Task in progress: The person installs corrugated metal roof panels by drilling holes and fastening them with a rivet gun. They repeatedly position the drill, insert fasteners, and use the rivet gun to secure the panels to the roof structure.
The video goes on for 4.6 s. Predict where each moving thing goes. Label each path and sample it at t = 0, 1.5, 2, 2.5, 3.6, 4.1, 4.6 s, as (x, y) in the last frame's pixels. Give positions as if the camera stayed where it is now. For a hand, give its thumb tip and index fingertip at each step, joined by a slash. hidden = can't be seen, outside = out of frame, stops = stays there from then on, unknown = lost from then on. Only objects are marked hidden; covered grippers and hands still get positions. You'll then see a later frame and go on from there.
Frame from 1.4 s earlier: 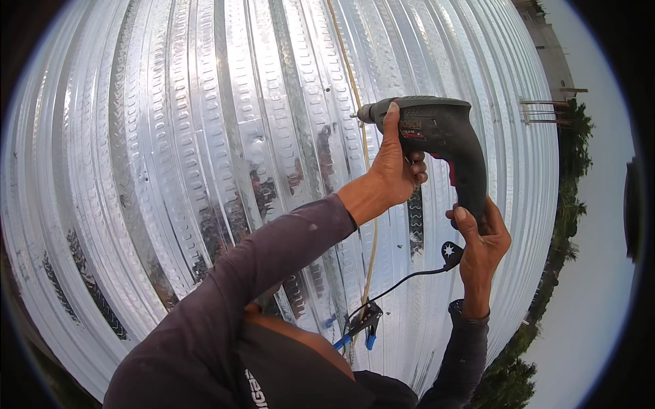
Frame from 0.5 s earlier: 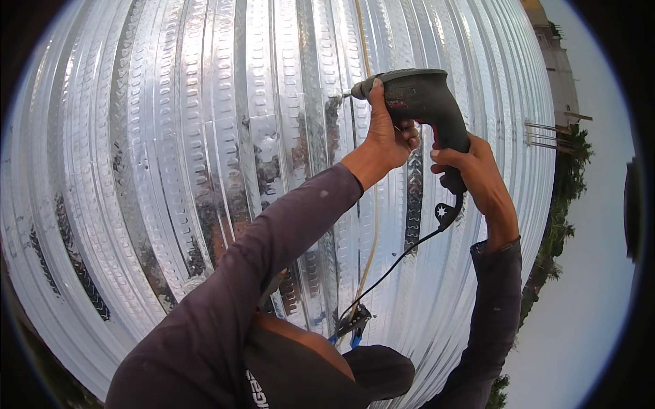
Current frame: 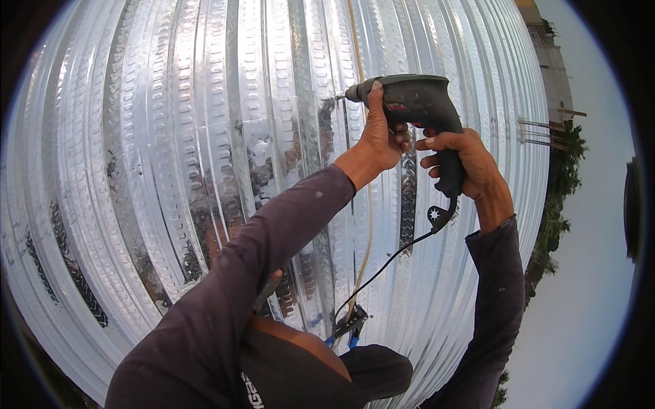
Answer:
black corded electric drill: (420, 104) (421, 94) (433, 95) (461, 142) (475, 225) (468, 232) (458, 228)
bunch of metal rivets: hidden hidden hidden hidden hidden (333, 129) (324, 93)
left hand: (371, 83)/(407, 109) (367, 78)/(403, 104) (381, 76)/(412, 105) (428, 121)/(438, 162) (416, 97)/(390, 111) (344, 121)/(348, 117) (341, 91)/(342, 91)
right hand: (432, 140)/(429, 140) (428, 121)/(426, 124) (446, 124)/(437, 126) (486, 174)/(474, 181) (484, 248)/(491, 244) (467, 251)/(479, 246) (457, 246)/(470, 242)

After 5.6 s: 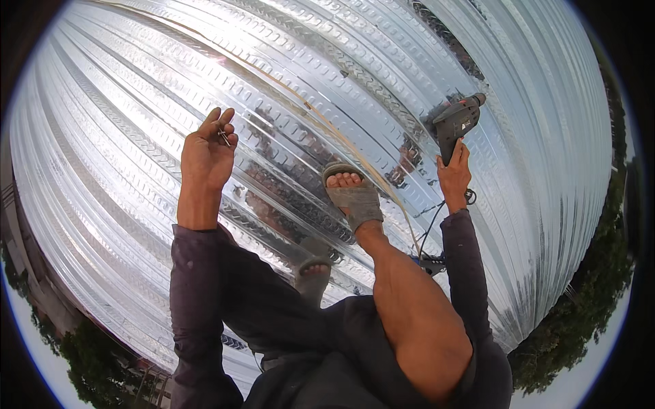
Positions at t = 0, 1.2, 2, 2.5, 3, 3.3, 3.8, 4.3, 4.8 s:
black corded electric drill: (456, 121) (447, 81) stops
hand rivet gun with blue grips: (431, 264) (547, 210) (299, 122) (279, 109) (277, 112) (270, 108) (266, 101) (268, 103) (271, 108)
bunch of metal rivets: (223, 136) (298, 137) (286, 140) (276, 132) (277, 126) (278, 123) (281, 116) hidden hidden
left hand: (213, 120)/(218, 109) (304, 103)/(313, 109) (273, 121)/(282, 123) (257, 116)/(264, 114) (256, 111)/(263, 108) (257, 112)/(262, 103) (259, 109)/(264, 102) (256, 112)/(261, 101) (300, 119)/(322, 110)
right hand: (439, 158)/(460, 139) (535, 203)/(545, 205) (311, 129)/(334, 120) (290, 111)/(320, 103) (292, 109)/(319, 105) (280, 109)/(302, 96) (269, 99)/(287, 90) (278, 103)/(289, 88) (267, 115)/(285, 101)

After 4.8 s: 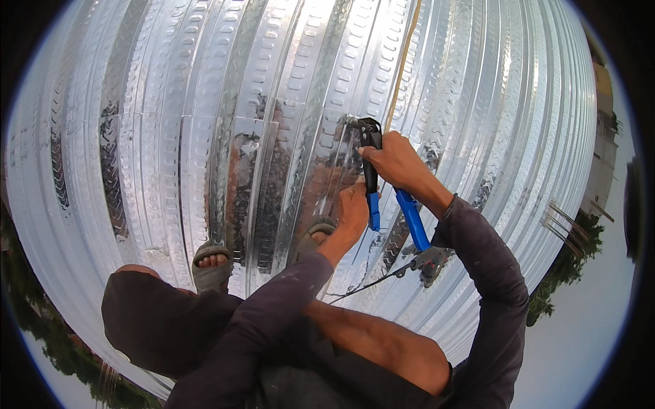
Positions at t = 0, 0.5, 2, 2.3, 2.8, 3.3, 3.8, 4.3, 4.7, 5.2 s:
hand rivet gun with blue grips: (372, 153) (377, 162) (381, 164) (378, 167) (378, 160) (373, 165) (373, 159) (419, 180) (435, 185) (410, 177)
bunch of metal rivets: hidden hidden hidden hidden hidden hidden hidden hidden (352, 183) (338, 242)
left hand: (360, 176)/(375, 191) (363, 201)/(373, 218) (359, 204)/(370, 220) (356, 205)/(365, 219) (356, 206)/(366, 220) (357, 207)/(366, 221) (357, 206)/(365, 219) (371, 206)/(375, 221) (366, 171)/(370, 187) (341, 215)/(346, 226)
right hand: (365, 153)/(380, 162) (367, 188)/(385, 190) (360, 188)/(373, 187) (349, 187)/(363, 185) (369, 184)/(388, 192) (345, 195)/(357, 187) (353, 184)/(361, 187) (429, 221)/(429, 209) (442, 210)/(438, 204) (431, 234)/(444, 233)

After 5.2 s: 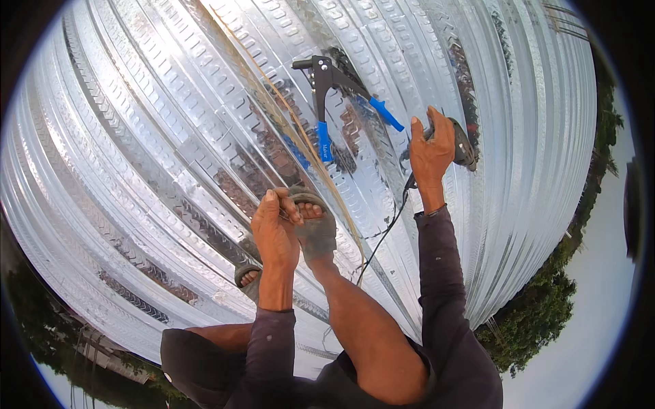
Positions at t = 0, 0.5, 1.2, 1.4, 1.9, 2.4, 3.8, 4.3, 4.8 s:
black corded electric drill: (460, 145) (446, 135) (460, 250) (430, 366) outside (381, 394) (361, 402) (374, 395) (401, 395)
left hand: (267, 193)/(286, 194) (319, 296)/(331, 298) (335, 396)/(335, 397) (346, 392)/(332, 400) (370, 401)/(364, 400) (386, 381)/(368, 377) (368, 359)/(365, 359) (381, 356)/(379, 355) (404, 363)/(402, 365)
right hand: (410, 122)/(426, 110) (404, 138)/(433, 148) (435, 295)/(455, 257) (395, 399)/(416, 365) outside outside/(367, 402) outside outside/(370, 408) outside/(397, 406)

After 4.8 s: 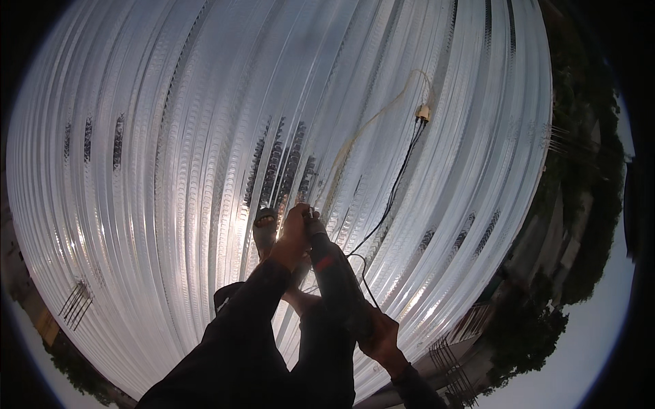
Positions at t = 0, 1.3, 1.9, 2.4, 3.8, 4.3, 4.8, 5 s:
black corded electric drill: (338, 281) (352, 142) (350, 134) (359, 130) (368, 98) (365, 95) (362, 89) (363, 83)
left hand: (307, 205)/(313, 210) (333, 117)/(328, 121) (336, 105)/(334, 114) (341, 102)/(340, 110) (378, 93)/(377, 108) (373, 90)/(375, 110) (365, 85)/(374, 97) (360, 80)/(369, 91)
right hand: (351, 326)/(358, 305) (372, 144)/(377, 128) (380, 146)/(376, 125) (387, 137)/(383, 127) (398, 117)/(396, 111) (395, 111)/(394, 105) (389, 104)/(388, 100) (388, 94)/(386, 89)

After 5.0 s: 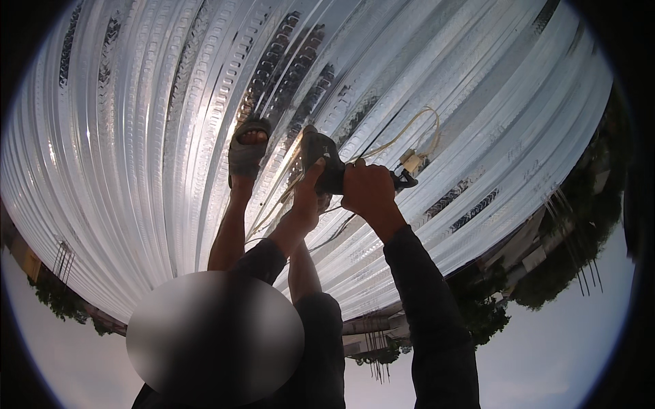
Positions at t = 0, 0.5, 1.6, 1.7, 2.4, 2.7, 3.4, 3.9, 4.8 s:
black corded electric drill: (323, 162) (340, 169) (309, 264) (305, 263) (200, 278) (203, 272) (228, 291) (232, 311) (306, 346)
small dark screw: hidden hidden (186, 278) (186, 278) (186, 278) (186, 278) hidden hidden (282, 265)
left hand: (318, 162)/(328, 176) (253, 164)/(275, 173) (231, 316)/(232, 310) (229, 313)/(230, 308) (226, 303)/(230, 301) (188, 278)/(193, 279) (186, 266)/(191, 265) (203, 277)/(209, 275) (276, 256)/(281, 255)
right hand: (351, 192)/(353, 182) (357, 212)/(365, 194) (331, 293)/(335, 293) (327, 293)/(330, 294) (211, 307)/(214, 303) (207, 307)/(209, 306) (234, 328)/(234, 321) (238, 343)/(240, 338) (320, 378)/(327, 366)

